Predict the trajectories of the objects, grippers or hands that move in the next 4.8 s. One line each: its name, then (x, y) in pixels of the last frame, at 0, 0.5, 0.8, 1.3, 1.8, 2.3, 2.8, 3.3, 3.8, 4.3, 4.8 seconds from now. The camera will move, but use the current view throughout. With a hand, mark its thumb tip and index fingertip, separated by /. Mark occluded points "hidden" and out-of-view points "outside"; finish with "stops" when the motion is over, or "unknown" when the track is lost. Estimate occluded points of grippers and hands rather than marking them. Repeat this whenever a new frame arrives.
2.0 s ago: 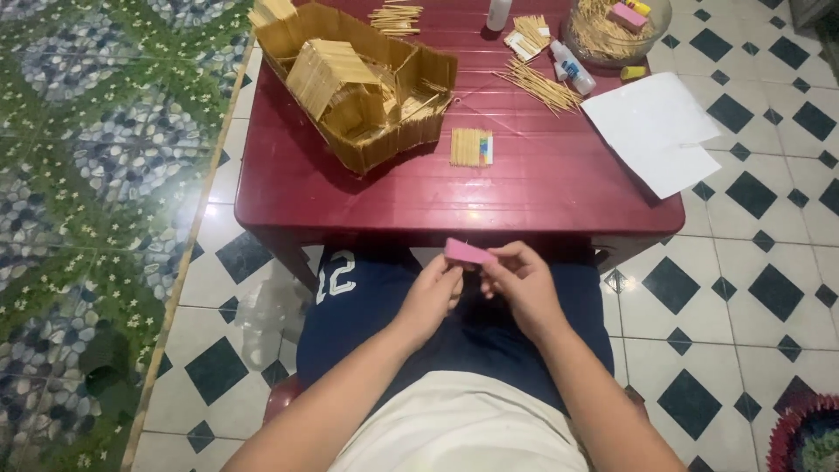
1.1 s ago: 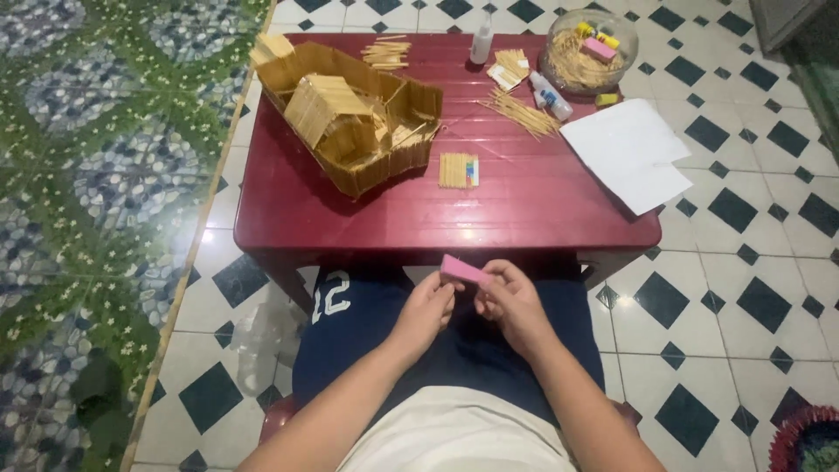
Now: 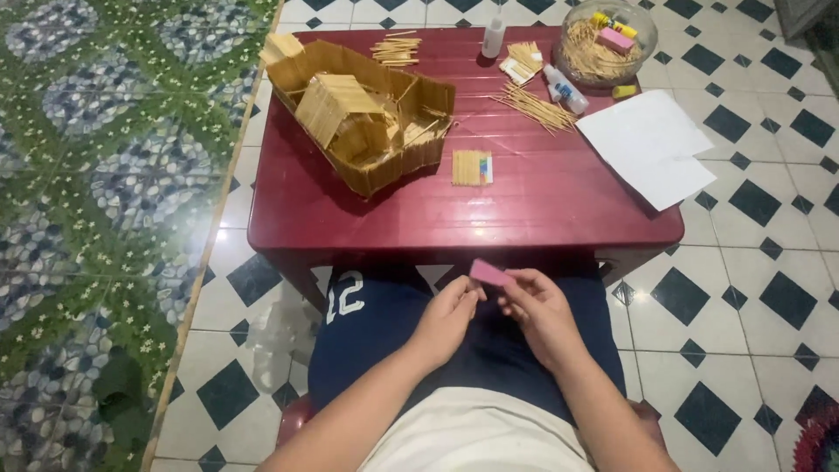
pink sanding block: (489, 274) (487, 273) (492, 270) (514, 258) (492, 268) (477, 279) (489, 274) (509, 262) (485, 274) (495, 267) (503, 261)
right hand: (505, 284)/(505, 274) (502, 284)/(505, 280) (506, 284)/(509, 278) (522, 273)/(525, 267) (505, 281)/(508, 274) (492, 287)/(497, 282) (502, 285)/(505, 280) (517, 276)/(520, 274) (499, 284)/(503, 282) (507, 280)/(512, 279) (516, 273)/(521, 272)

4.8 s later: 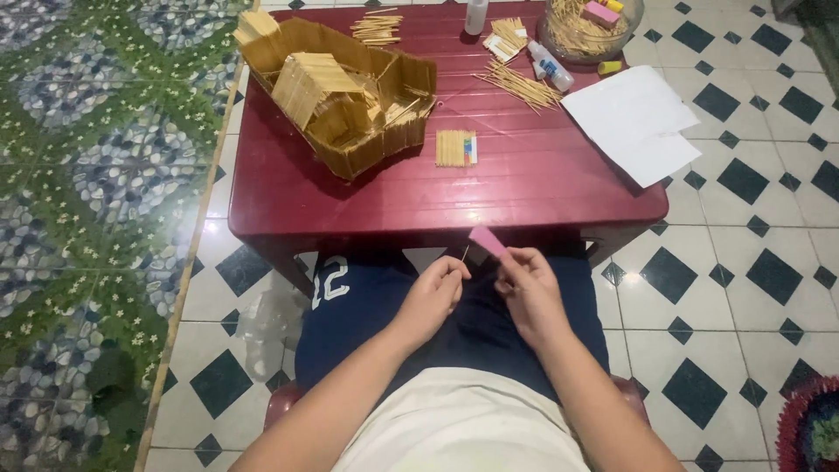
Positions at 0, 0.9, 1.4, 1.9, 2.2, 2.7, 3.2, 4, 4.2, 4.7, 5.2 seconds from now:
pink sanding block: (488, 243) (482, 245) (479, 246) (465, 259) (481, 248) (479, 246) (464, 259) (489, 242) (467, 255) (473, 253) (487, 244)
right hand: (501, 254)/(505, 253) (496, 258)/(501, 254) (493, 257)/(497, 255) (482, 269)/(487, 265) (493, 262)/(498, 256) (495, 259)/(498, 253) (478, 266)/(481, 259) (500, 254)/(505, 250) (483, 265)/(487, 258) (487, 263)/(491, 257) (501, 254)/(504, 251)

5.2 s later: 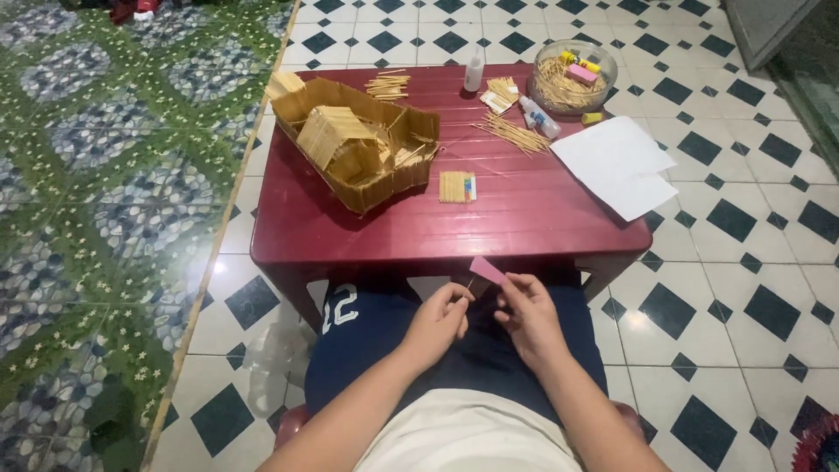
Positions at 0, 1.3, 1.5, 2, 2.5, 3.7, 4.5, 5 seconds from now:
pink sanding block: (488, 271) (483, 274) (482, 273) (466, 288) (485, 274) (482, 275) (486, 273) (470, 283)
right hand: (501, 281)/(504, 278) (497, 285)/(500, 280) (498, 284)/(502, 279) (482, 292)/(484, 286) (499, 286)/(501, 277) (491, 285)/(488, 276) (498, 283)/(497, 274) (482, 288)/(481, 278)

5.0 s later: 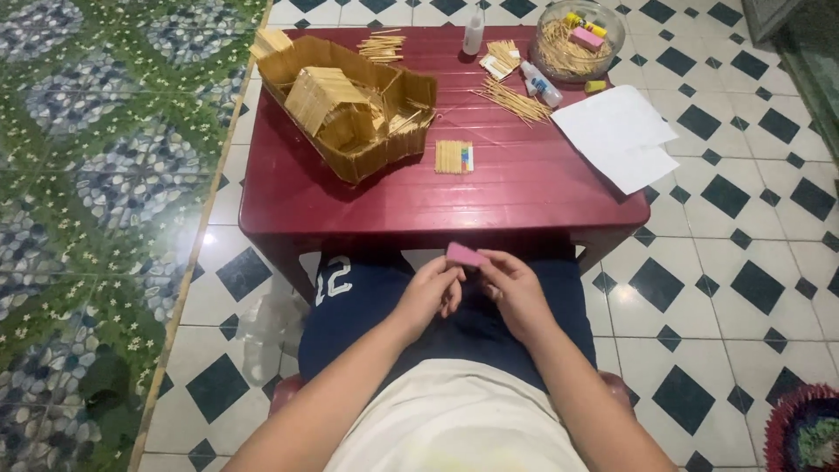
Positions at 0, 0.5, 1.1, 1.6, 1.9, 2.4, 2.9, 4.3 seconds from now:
pink sanding block: (465, 256) (482, 244) (479, 245) (481, 244) (482, 242) (469, 250) (473, 251) (477, 246)
right hand: (477, 261)/(477, 251) (496, 255)/(495, 246) (495, 255)/(494, 246) (494, 256)/(494, 248) (496, 253)/(495, 247) (483, 260)/(483, 254) (488, 261)/(489, 254) (490, 257)/(493, 251)

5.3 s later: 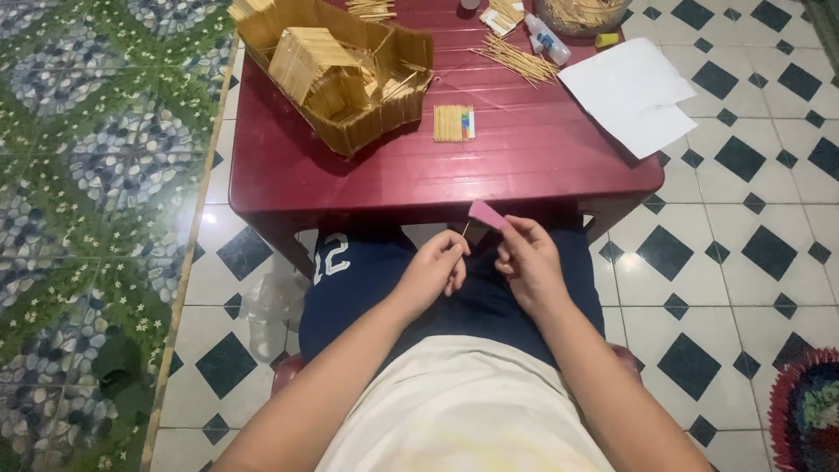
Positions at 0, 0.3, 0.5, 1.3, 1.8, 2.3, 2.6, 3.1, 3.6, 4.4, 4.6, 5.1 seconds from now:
pink sanding block: (488, 216) (492, 212) (477, 222) (467, 232) (482, 220) (472, 228) (473, 228) (476, 225) (488, 215) (463, 232) (478, 221) (482, 218)
right hand: (498, 228)/(500, 222) (506, 224)/(507, 218) (492, 232)/(494, 225) (485, 235)/(485, 226) (494, 229)/(493, 222) (488, 232)/(489, 224) (488, 230)/(490, 224) (492, 230)/(491, 224) (506, 223)/(508, 219) (480, 236)/(482, 232) (495, 231)/(496, 228) (500, 227)/(502, 225)

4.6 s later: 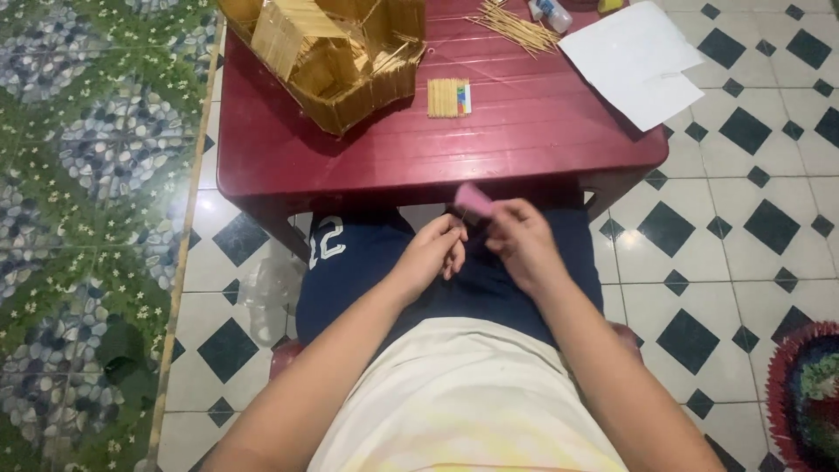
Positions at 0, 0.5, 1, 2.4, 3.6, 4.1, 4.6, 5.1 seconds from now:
pink sanding block: (475, 202) (479, 198) (463, 211) (479, 197) (477, 200) (457, 215) (460, 212) (467, 209)
right hand: (492, 212)/(493, 208) (497, 208)/(500, 205) (480, 218)/(484, 216) (496, 204)/(499, 200) (496, 206)/(500, 201) (474, 219)/(479, 213) (475, 218)/(481, 213) (480, 214)/(486, 207)

